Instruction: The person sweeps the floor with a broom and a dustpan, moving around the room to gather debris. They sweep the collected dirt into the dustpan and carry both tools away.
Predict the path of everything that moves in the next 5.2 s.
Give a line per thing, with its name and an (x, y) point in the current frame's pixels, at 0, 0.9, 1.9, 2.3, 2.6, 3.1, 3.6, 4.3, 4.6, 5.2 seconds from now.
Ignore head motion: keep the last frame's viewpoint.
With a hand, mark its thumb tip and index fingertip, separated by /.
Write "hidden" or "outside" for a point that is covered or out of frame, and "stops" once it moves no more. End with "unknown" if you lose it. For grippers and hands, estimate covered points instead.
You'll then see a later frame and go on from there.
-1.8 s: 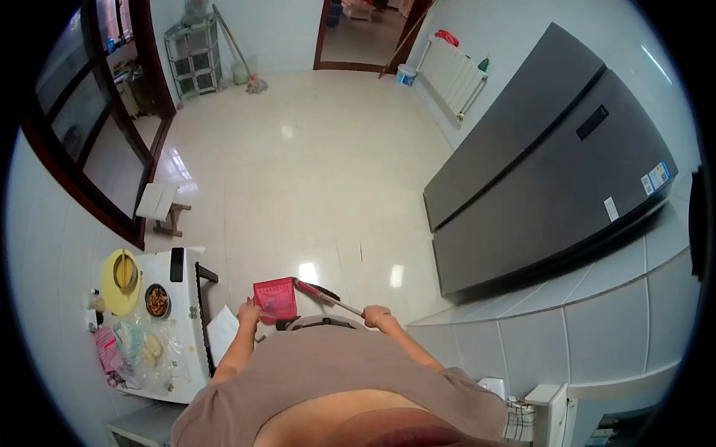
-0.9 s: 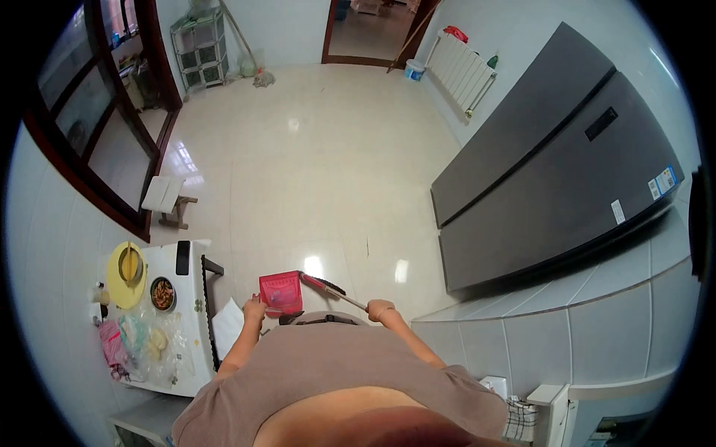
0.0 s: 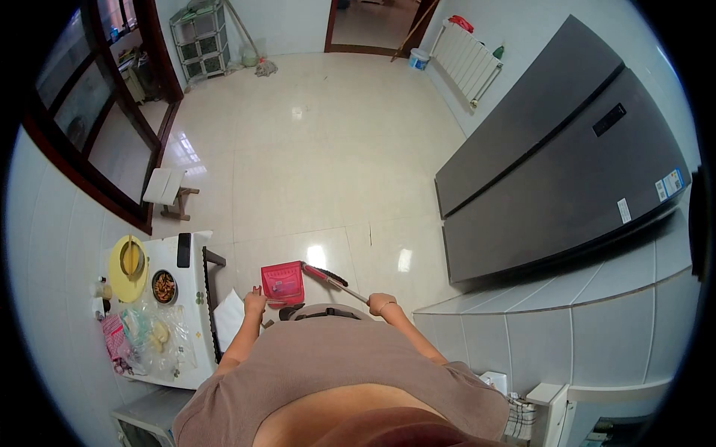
red broom with metal handle: hidden (329, 279) (345, 268) (385, 308) (381, 346) (366, 285) (361, 210) (406, 256) (387, 224) (393, 162)
red long-handled dustpan: (283, 283) (284, 283) (292, 282) (297, 277) (295, 274) (291, 272) (293, 267) (286, 251) (287, 248) (303, 233)
left hand: (263, 295)/(259, 294) (263, 296)/(259, 294) (262, 300)/(258, 293) (267, 290)/(263, 290) (267, 290)/(264, 289) (264, 293)/(261, 293) (262, 299)/(258, 301) (262, 284)/(258, 287) (260, 290)/(257, 293) (281, 267)/(276, 271)

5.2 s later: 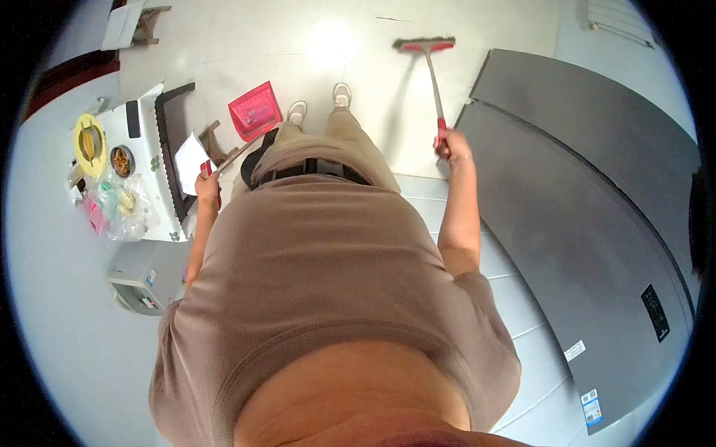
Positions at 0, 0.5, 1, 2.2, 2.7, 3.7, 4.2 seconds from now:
red broom with metal handle: (426, 48) (425, 159) (453, 65) (373, 50) outside (402, 63) outside
red long-handled dustpan: (255, 112) (265, 78) (270, 68) (248, 84) (244, 99) (257, 79) (260, 63)
left hand: (217, 168)/(213, 169) (226, 154)/(224, 158) (235, 162)/(232, 166) (233, 171)/(232, 176) (234, 182)/(233, 186) (234, 164)/(232, 168) (220, 136)/(218, 141)
right hand: (440, 131)/(440, 133) (454, 166)/(454, 168) (486, 65)/(481, 66) (415, 59)/(413, 60) (432, 11)/(429, 12) (437, 68)/(434, 68) (451, 93)/(449, 89)

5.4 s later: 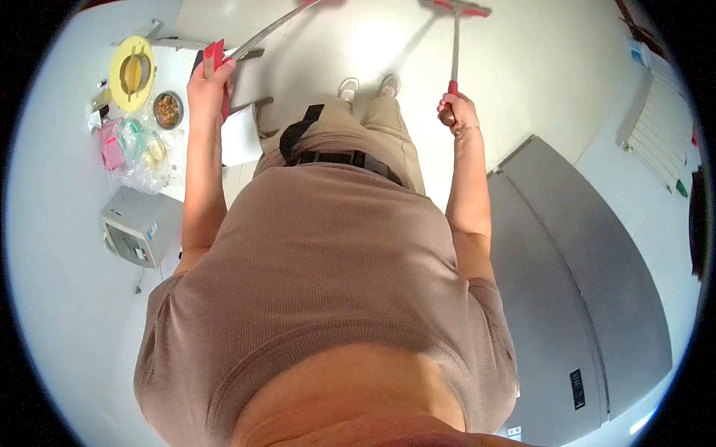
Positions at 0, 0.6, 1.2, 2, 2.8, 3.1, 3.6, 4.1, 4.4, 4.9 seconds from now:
red broom with metal handle: (456, 10) (316, 33) outside outside outside outside (171, 18) outside outside outside
red long-handled dustpan: (307, 3) outside (310, 13) (284, 35) (260, 37) (258, 28) (247, 18) (255, 24) (262, 34) (274, 30)
left hand: (232, 60)/(229, 60) (245, 46)/(237, 49) (264, 88)/(260, 94) (254, 107)/(252, 112) (252, 102)/(246, 104) (247, 92)/(241, 95) (236, 75)/(230, 80) (235, 78)/(232, 82) (241, 85)/(235, 88) (259, 98)/(252, 101)
right hand: (445, 94)/(444, 93) (404, 73)/(402, 73) (515, 71)/(512, 62) outside outside outside outside outside outside outside

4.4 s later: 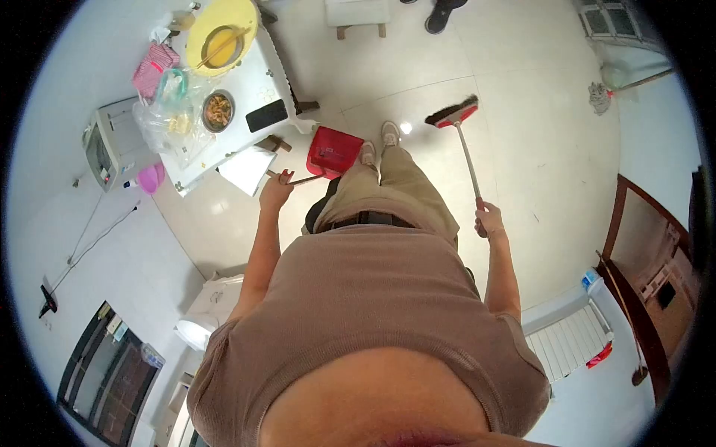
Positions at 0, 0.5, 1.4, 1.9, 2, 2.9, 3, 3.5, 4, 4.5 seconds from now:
red broom with metal handle: (455, 116) (418, 49) (478, 45) (487, 48) (488, 50) (506, 57) (509, 52) outside outside outside
red long-handled dustpan: (333, 152) (342, 154) (409, 109) (402, 102) (402, 104) (427, 117) (420, 117) (410, 110) (416, 91) (417, 49)
left hand: (289, 183)/(283, 174) (293, 203)/(286, 194) (349, 175)/(341, 171) (342, 155)/(342, 155) (346, 158)/(342, 157) (350, 161)/(354, 167) (347, 162)/(349, 165) (378, 173)/(380, 177) (421, 181)/(403, 182) (385, 110)/(377, 115)
right hand: (477, 211)/(480, 199) (483, 154)/(482, 136) (527, 138)/(523, 124) (527, 143)/(523, 131) (527, 144)/(523, 130) (534, 149)/(529, 139) (536, 146)/(532, 134) (520, 49)/(513, 41) outside (550, 86)/(544, 77)

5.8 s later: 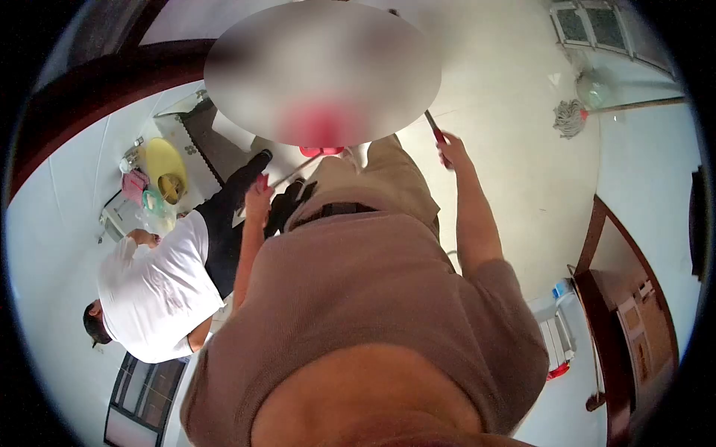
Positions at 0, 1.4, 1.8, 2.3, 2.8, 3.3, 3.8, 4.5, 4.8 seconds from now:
red broom with metal handle: (430, 117) outside (499, 92) outside (509, 4) (523, 146) outside (529, 51) (544, 96)
red long-handled dustpan: (321, 134) (342, 18) (339, 12) (360, 11) outside outside outside outside outside
left hand: (270, 184)/(268, 185) (264, 35)/(262, 31) (277, 13)/(277, 12) (289, 14)/(282, 15) outside outside outside outside outside
right hand: (439, 146)/(440, 134) (445, 72)/(445, 69) (462, 154)/(463, 153) (474, 41)/(473, 42) (504, 91)/(501, 88) (481, 193)/(476, 194) (507, 64)/(505, 64) (486, 111)/(484, 114) (486, 125)/(484, 128)

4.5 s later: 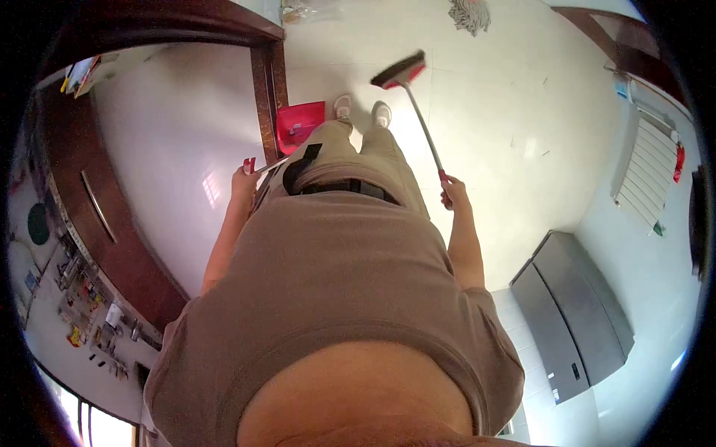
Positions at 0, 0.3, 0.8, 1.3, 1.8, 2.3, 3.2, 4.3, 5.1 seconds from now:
red broom with metal handle: (401, 75) (452, 94) (417, 25) (503, 106) (514, 77) (489, 28) (575, 35) (581, 100) (578, 20)
red long-handled dustpan: (300, 126) (308, 122) (336, 114) (390, 75) (425, 60) (415, 45) (457, 27) (560, 31) (595, 30)
left hand: (258, 171)/(254, 169) (260, 163)/(256, 163) (275, 152)/(268, 153) (327, 104)/(318, 102) (367, 66)/(360, 64) (352, 44)/(345, 39) (421, 27)/(407, 20) (547, 10)/outside (592, 8)/outside
right hand: (442, 180)/(443, 173) (452, 195)/(454, 188) (454, 112)/(450, 108) (500, 190)/(497, 191) (494, 177)/(493, 170) (508, 111)/(502, 110) (570, 111)/(567, 107) (572, 159)/(568, 158) (578, 73)/(573, 75)

